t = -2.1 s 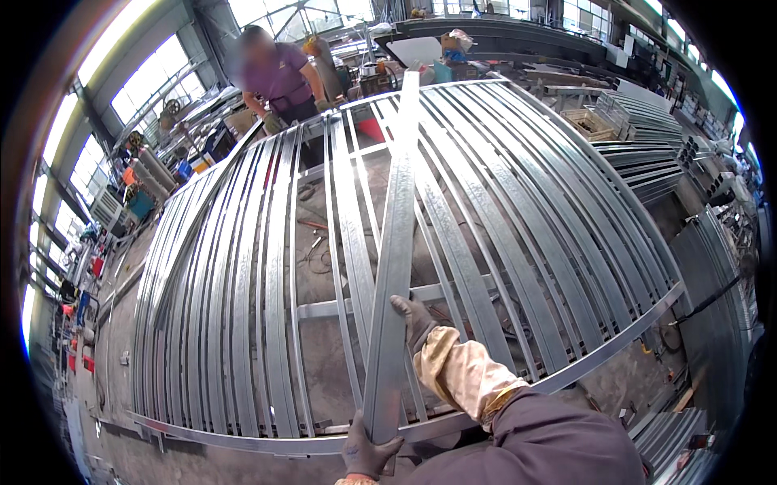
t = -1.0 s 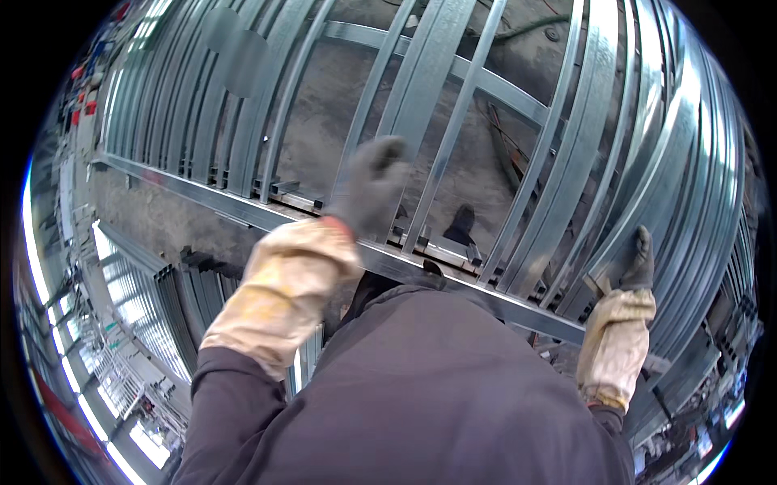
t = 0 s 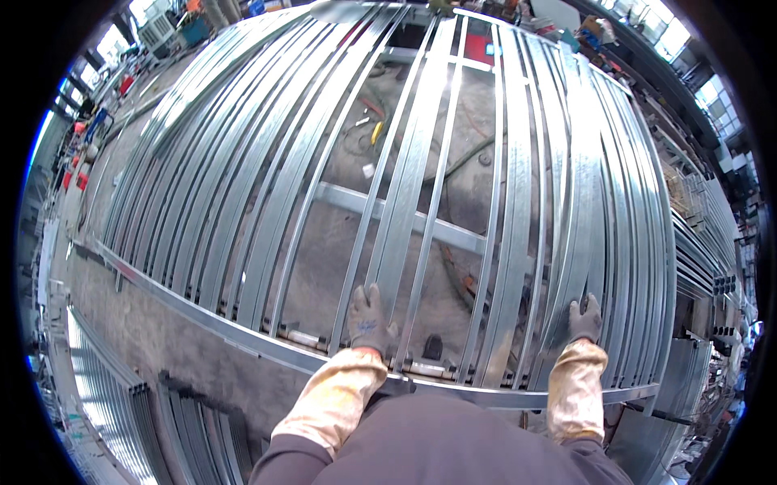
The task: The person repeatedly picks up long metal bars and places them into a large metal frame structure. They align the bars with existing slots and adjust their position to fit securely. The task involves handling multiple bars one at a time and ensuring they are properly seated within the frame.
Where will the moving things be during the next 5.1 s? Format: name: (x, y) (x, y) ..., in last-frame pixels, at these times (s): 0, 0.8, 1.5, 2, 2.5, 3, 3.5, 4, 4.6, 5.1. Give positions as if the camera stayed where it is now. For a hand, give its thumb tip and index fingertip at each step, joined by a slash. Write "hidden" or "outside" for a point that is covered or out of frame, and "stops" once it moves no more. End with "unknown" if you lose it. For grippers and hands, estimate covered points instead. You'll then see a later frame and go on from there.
long galvanized metal bar: (410, 164) (418, 142) (457, 134) (537, 141) (544, 178) (567, 179) stops
long galvanized metal bar: hidden hidden hidden hidden hidden (627, 300) (653, 286) (670, 259) (635, 229) (521, 183)
left hand: (393, 325)/(371, 285) (388, 343)/(350, 296) (402, 354)/(380, 310) (506, 254)/(495, 215) (519, 264)/(505, 232) (514, 330)/(514, 308) (603, 394)/(602, 380) (639, 369)/(632, 363) (579, 378)/(561, 364) (486, 351)/(466, 340)
right hand: (574, 301)/(588, 294) (375, 268)/(390, 267) (413, 215)/(411, 216) (520, 205)/(521, 195) (566, 448)/(564, 444) (593, 419)/(595, 414) (632, 332)/(630, 334) (647, 291)/(639, 290) (600, 271)/(594, 268) (492, 228)/(489, 229)

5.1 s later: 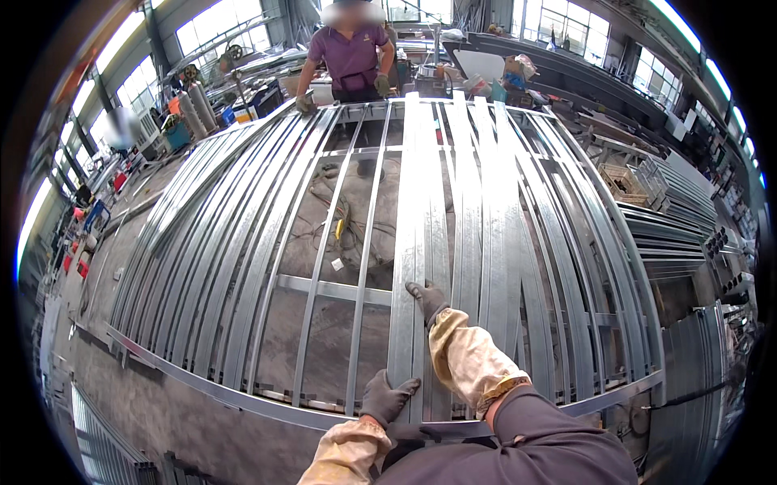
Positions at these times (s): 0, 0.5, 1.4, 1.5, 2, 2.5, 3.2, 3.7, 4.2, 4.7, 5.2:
long galvanized metal bar: (500, 230) (500, 230) (500, 230) (500, 230) (500, 230) (497, 245) (509, 233) (546, 263) (579, 248) (592, 258) (604, 282)
long galvanized metal bar: (414, 236) (400, 233) (386, 287) (384, 285) (431, 229) stops
left hand: (416, 381)/(400, 377) (406, 385)/(385, 377) (346, 376)/(342, 365) (338, 384)/(334, 373) (357, 411)/(352, 399) (493, 395)/(461, 365) (542, 350)/(512, 343) (556, 380)/(540, 372) (603, 374)/(583, 371) (624, 376)/(606, 377) (500, 254)/(482, 250)
right hand: (407, 281)/(411, 284) (399, 289)/(405, 296) (382, 311)/(398, 310) (385, 308)/(397, 309) (383, 316)/(405, 305) (491, 318)/(503, 308) (515, 266)/(519, 275) (532, 295)/(539, 294) (585, 301)/(585, 301) (602, 307)/(605, 305) (609, 327)/(609, 328)

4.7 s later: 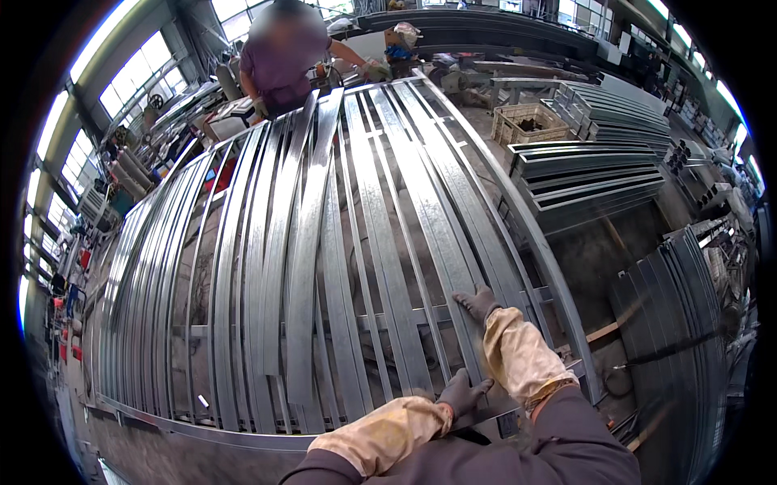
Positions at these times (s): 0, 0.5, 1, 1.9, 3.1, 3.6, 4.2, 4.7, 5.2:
long galvanized metal bar: (435, 236) (472, 257) (437, 253) (453, 285) (465, 282) (462, 286) (468, 295) (462, 273) (411, 278)
left hand: (490, 384)/(470, 384) (239, 292)/(236, 289) (455, 402)/(450, 392) (437, 399)/(432, 395) (439, 436)/(444, 412) (439, 439)/(443, 415) (390, 453)/(395, 445) (393, 450)/(392, 441) (278, 441)/(273, 435)
right hand: (454, 295)/(475, 287) (477, 317)/(490, 313) (447, 312)/(472, 302) (453, 297)/(467, 293) (453, 335)/(480, 297) (450, 336)/(478, 300) (467, 317)/(471, 317) (469, 321)/(482, 317) (372, 362)/(386, 341)

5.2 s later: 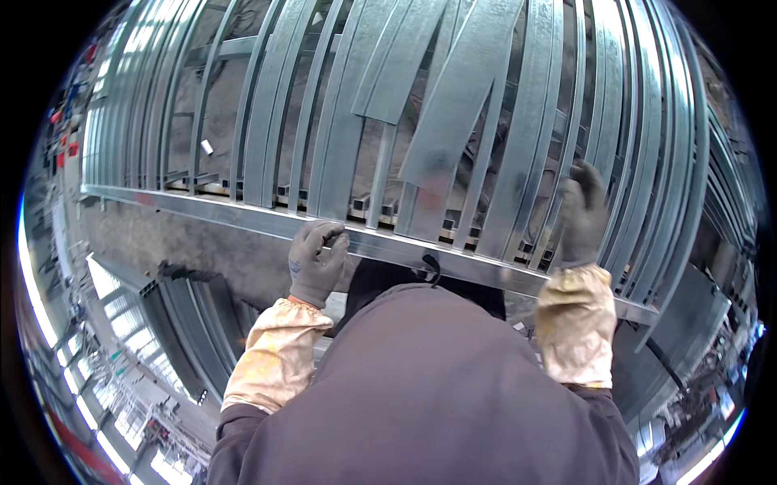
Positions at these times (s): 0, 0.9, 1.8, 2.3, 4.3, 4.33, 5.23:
long galvanized metal bar: (407, 30) outside outside outside outside stops
long galvanized metal bar: (476, 61) (532, 20) outside outside outside stops
long galvanized metal bar: hidden outside outside outside (442, 48) (444, 42) outside
left hand: (346, 240)/(342, 229) (391, 131)/(369, 86) (372, 89)/(347, 41) (364, 91)/(336, 51) (240, 187)/(235, 170) (240, 189)/(235, 172) (374, 212)/(350, 187)
right hand: (564, 183)/(583, 165) (513, 125)/(524, 126) (537, 135)/(569, 139) (546, 130)/(572, 142) (422, 146)/(494, 121) (422, 145)/(493, 120) (405, 24)/(396, 29)

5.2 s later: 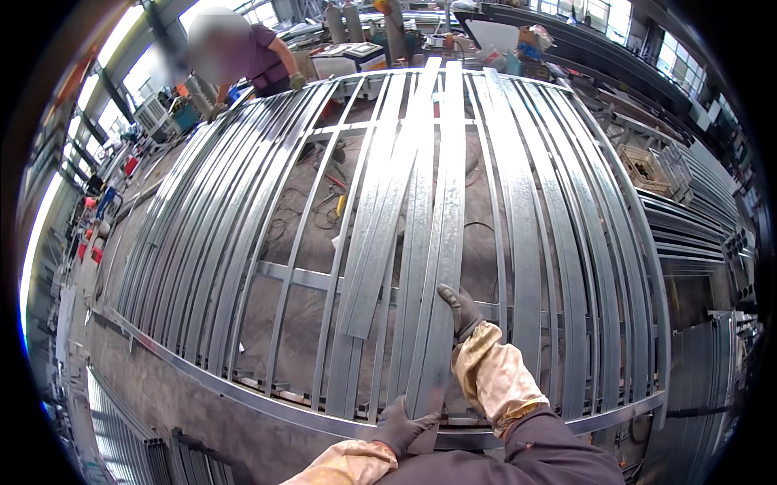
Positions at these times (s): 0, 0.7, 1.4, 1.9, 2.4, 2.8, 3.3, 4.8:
long galvanized metal bar: (391, 200) (391, 200) (391, 200) (391, 200) (391, 200) (391, 200) (386, 221) (392, 186)
long galvanized metal bar: (520, 206) (520, 206) (520, 206) (520, 206) (520, 206) (520, 206) (520, 206) (491, 205)
long galvanized metal bar: (448, 236) (309, 232) (298, 262) (316, 280) (321, 276) (318, 232) stops
left hand: (441, 416)/(417, 402) (328, 386)/(320, 379) (305, 374)/(304, 367) (260, 391)/(258, 378) (260, 393)/(259, 381) (260, 392)/(259, 380) (374, 336)/(347, 298) (494, 351)/(492, 352)
right hand: (440, 285)/(435, 289) (327, 266)/(329, 267) (310, 304)/(336, 300) (312, 292)/(330, 294) (316, 292)/(339, 291) (304, 318)/(320, 298) (392, 309)/(397, 302) (480, 287)/(509, 275)

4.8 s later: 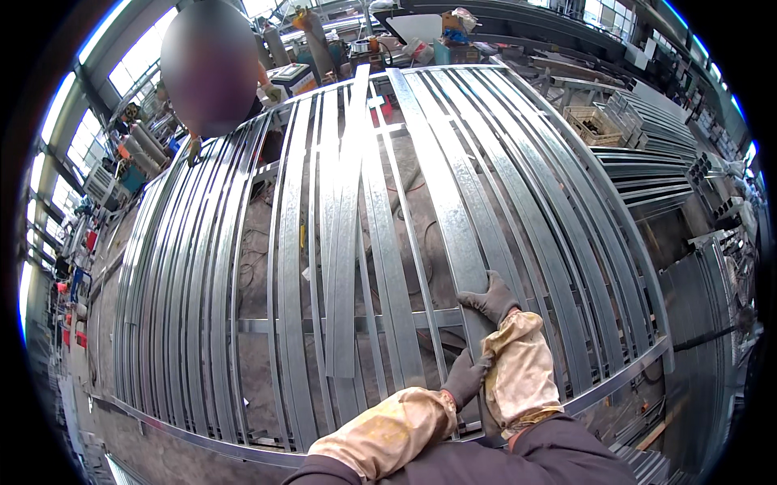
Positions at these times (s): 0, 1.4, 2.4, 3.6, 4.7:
long galvanized metal bar: (449, 212) (445, 279) (442, 317) hidden hidden
left hand: (490, 354)/(488, 354) (468, 395)/(456, 379) (350, 451)/(349, 437) (231, 480)/(228, 473) (181, 435)/(179, 423)
right hand: (458, 298)/(484, 275) (446, 322)/(471, 294) (419, 373)/(421, 345) (368, 341)/(377, 318) (189, 401)/(187, 386)

